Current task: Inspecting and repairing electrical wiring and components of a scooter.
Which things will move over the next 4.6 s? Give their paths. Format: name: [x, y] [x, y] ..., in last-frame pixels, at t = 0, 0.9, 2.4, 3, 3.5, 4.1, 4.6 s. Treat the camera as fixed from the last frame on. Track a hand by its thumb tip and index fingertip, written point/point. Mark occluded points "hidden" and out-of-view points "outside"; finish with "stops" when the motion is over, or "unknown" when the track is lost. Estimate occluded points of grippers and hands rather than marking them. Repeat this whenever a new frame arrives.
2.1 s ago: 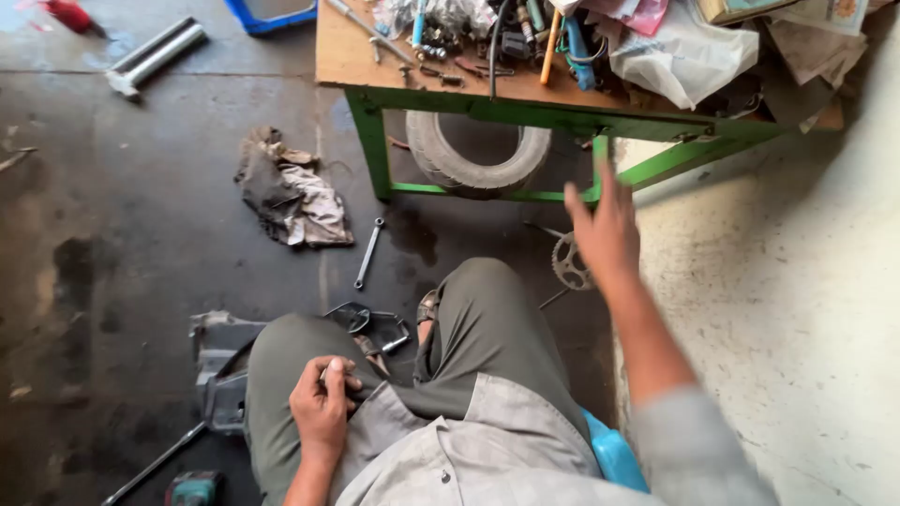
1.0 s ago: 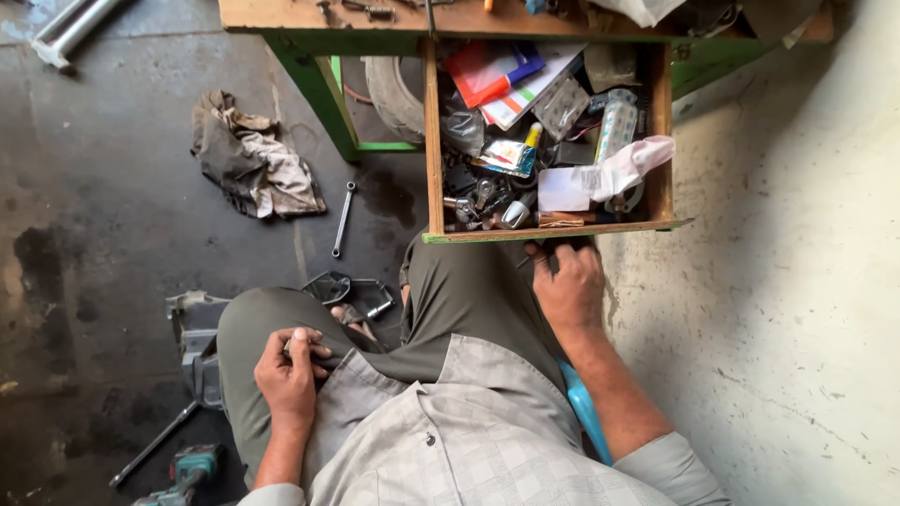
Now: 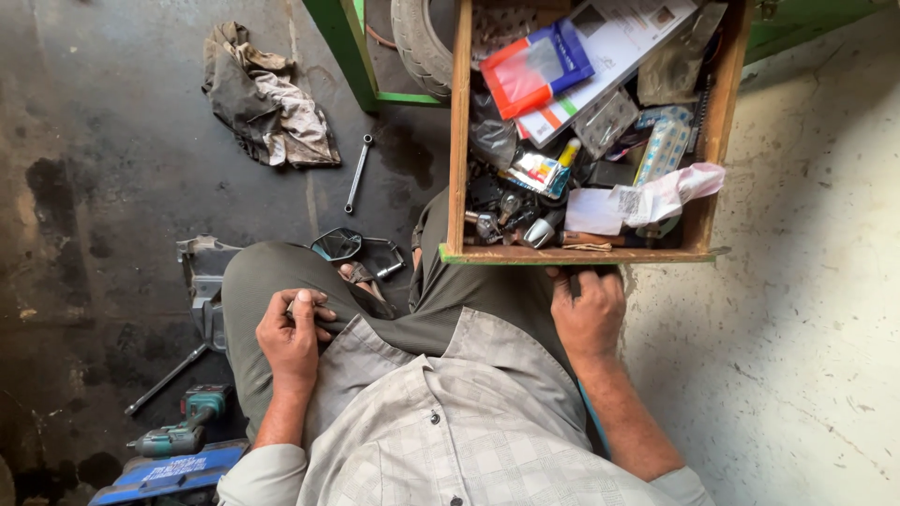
wooden drawer with green front: [593, 129] [561, 127] stops
orange and blue plastic pouch: [536, 67] [536, 67] [553, 49] [571, 48] stops
laminated white ID card: [612, 59] [612, 59] [593, 31] [579, 37] [567, 42] stops
crumpled clear plastic bag: [492, 138] [492, 138] [527, 82] [540, 76] [542, 81] [541, 82] [546, 77]
right hand: [549, 272]/[576, 276] [565, 267]/[580, 265] [571, 58]/[564, 12] [603, 60]/[576, 23] [595, 61]/[571, 28] [603, 62]/[565, 19] [613, 70]/[572, 31]

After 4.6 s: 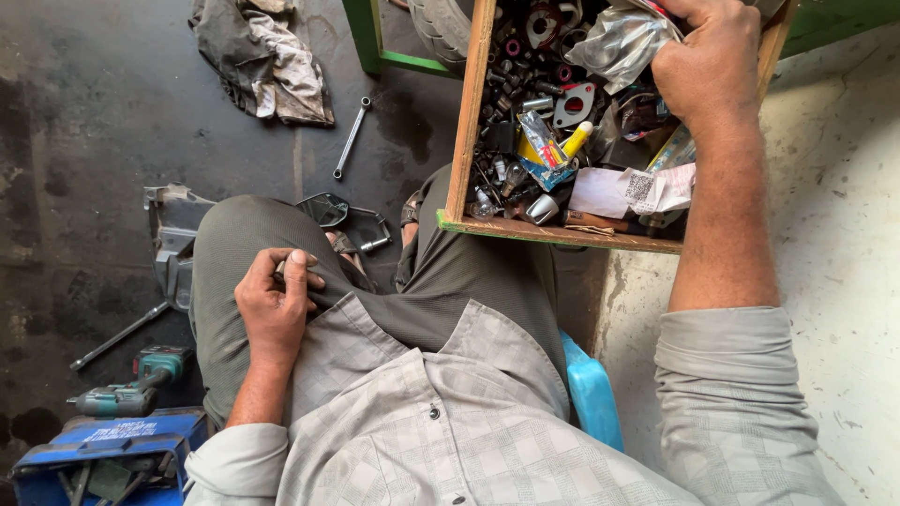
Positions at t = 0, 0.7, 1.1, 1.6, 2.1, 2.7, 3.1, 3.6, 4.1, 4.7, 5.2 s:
orange and blue plastic pouch: [658, 11] [649, 13] [639, 16] [638, 15] [610, 37] [578, 63] [594, 52] stops
laminated white ID card: [641, 7] [636, 7] [630, 9] [631, 8] [642, 20] [654, 35] [673, 39] [619, 112] stops
crumpled clear plastic bag: [622, 45] [615, 49] [614, 52] [613, 50] [625, 42] [560, 96] [511, 138] stops
right hand: [684, 51]/outside [674, 44]/outside [675, 42]/outside [678, 41]/outside [660, 30]/[648, 10] [560, 97]/[547, 50] [594, 99]/[591, 21] outside/[720, 10] unknown

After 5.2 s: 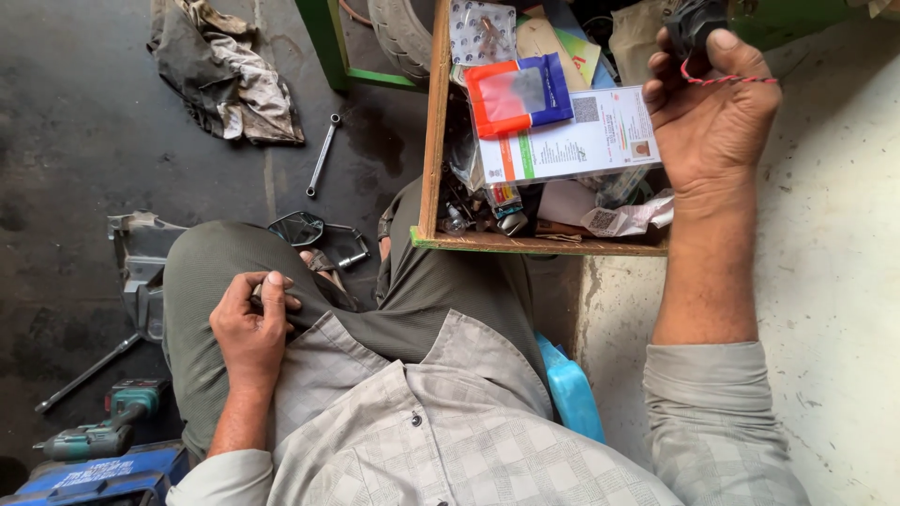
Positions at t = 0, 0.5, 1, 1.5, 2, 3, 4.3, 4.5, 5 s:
orange and blue plastic pouch: [519, 94] [519, 94] [519, 94] [519, 94] [519, 94] [519, 94] outside outside outside
laminated white ID card: [570, 136] [570, 136] [570, 136] [570, 136] [570, 136] [553, 151] [636, 2] outside outside
black buzzer with red wires: [696, 28] [636, 83] [572, 177] [543, 218] [534, 235] hidden hidden hidden hidden
small dark metal part: [259, 294] [259, 295] [292, 270] hidden hidden hidden hidden hidden hidden
brownish plastic packet: [637, 35] [637, 35] [637, 35] [637, 35] [637, 35] [631, 46] [646, 68] [647, 45] [660, 20]
left hand: [276, 275]/[282, 285] [278, 275]/[284, 285] [315, 257]/[312, 245] [536, 235]/[535, 209] [507, 223]/[513, 207] [507, 201]/[516, 148] [587, 69]/[594, 24] [578, 108]/[581, 53] [585, 26]/[567, 3]
right hand: [724, 40]/[692, 27] [626, 105]/[668, 81] [566, 186]/[585, 191] [545, 241]/[566, 239] [539, 260]/[536, 222] [610, 114]/[609, 92] [628, 75]/[644, 36] [620, 61]/[644, 20] [656, 51]/[663, 47]

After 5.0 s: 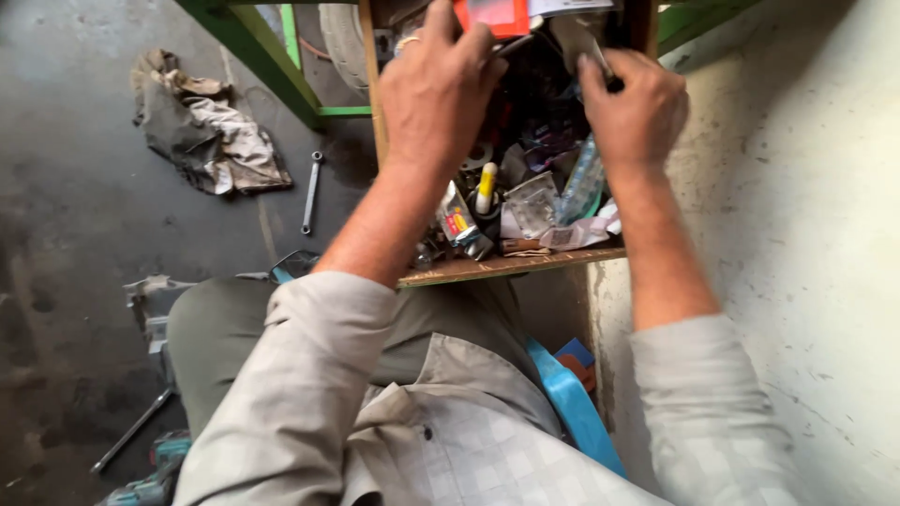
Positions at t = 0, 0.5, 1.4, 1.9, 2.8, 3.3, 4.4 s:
orange and blue plastic pouch: [492, 14] [495, 11] [500, 19] [488, 19] [491, 28] [478, 30] [478, 30]
laminated white ID card: [565, 6] [564, 4] [557, 5] [554, 6] [559, 15] [550, 15] [550, 15]
small black switch with red button: hidden hidden hidden [524, 118] [600, 149] [601, 154] hidden
left hand: [500, 65]/[475, 49] [494, 59]/[470, 28] [493, 62]/[467, 33] [490, 76]/[466, 30] [504, 90]/[465, 55] [489, 111]/[457, 70] [405, 280]/[368, 260]
right hand: [589, 67]/[596, 60] [590, 78]/[615, 46] [558, 186]/[568, 166] [505, 123]/[523, 86] [603, 160]/[623, 140] [594, 149]/[596, 137] [510, 262]/[588, 231]

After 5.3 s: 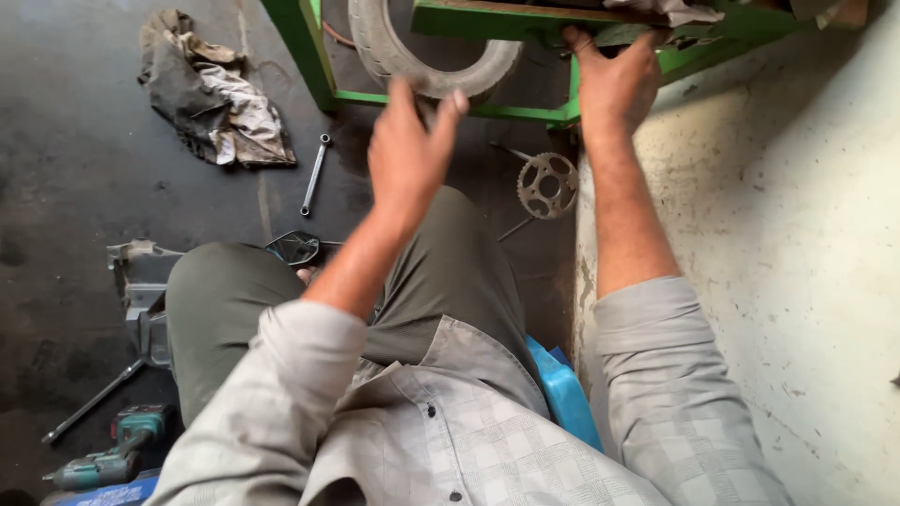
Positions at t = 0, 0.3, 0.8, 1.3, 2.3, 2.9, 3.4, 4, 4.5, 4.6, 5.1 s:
wooden drawer with green front: [555, 17] [542, 11] [280, 139] stops
black buzzer with red wires: hidden hidden [401, 303] [339, 362] [338, 384] [317, 374] [298, 357] [300, 355] [276, 344] [284, 348] [313, 338]
left hand: [461, 95]/[421, 82] [425, 223]/[404, 201] [368, 353]/[356, 319] [289, 353]/[297, 352] [283, 386]/[294, 369] [302, 386]/[293, 379] [297, 375]/[289, 364] [277, 343]/[271, 363] [229, 336]/[249, 340] [234, 337]/[258, 340] [279, 342]/[281, 331]
right hand: [567, 35]/[633, 36] [551, 24]/[606, 20] [394, 267]/[372, 250] [340, 362]/[326, 346] [340, 385]/[338, 378] [310, 385]/[302, 374] [315, 361]/[311, 354] [288, 358]/[282, 358] [300, 352]/[290, 328] [295, 360]/[280, 333] [306, 342]/[300, 323]

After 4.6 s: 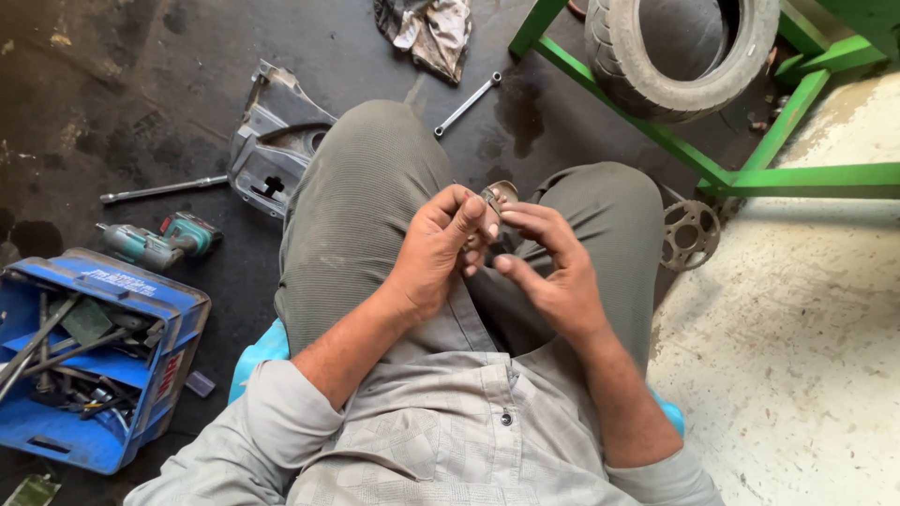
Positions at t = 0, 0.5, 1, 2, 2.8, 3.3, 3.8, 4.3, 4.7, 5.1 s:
black buzzer with red wires: [501, 239] [531, 247] [538, 241] [514, 248] [519, 256] [523, 257] [521, 266] [514, 269] stops
left hand: [472, 200]/[475, 217] [507, 229]/[509, 221] [512, 228]/[504, 223] [502, 233]/[495, 228] [497, 229]/[494, 225] [501, 234]/[499, 217] [503, 224]/[502, 187] [496, 229]/[500, 222] [491, 213]/[493, 215] [481, 206]/[482, 204]
right hand: [499, 257]/[505, 223] [511, 247]/[518, 225] [523, 241]/[528, 229] [520, 240]/[513, 229] [507, 253]/[511, 245] [508, 256]/[511, 248] [503, 260]/[509, 250] [501, 264]/[506, 255] [500, 269]/[504, 262] [496, 272]/[501, 265]

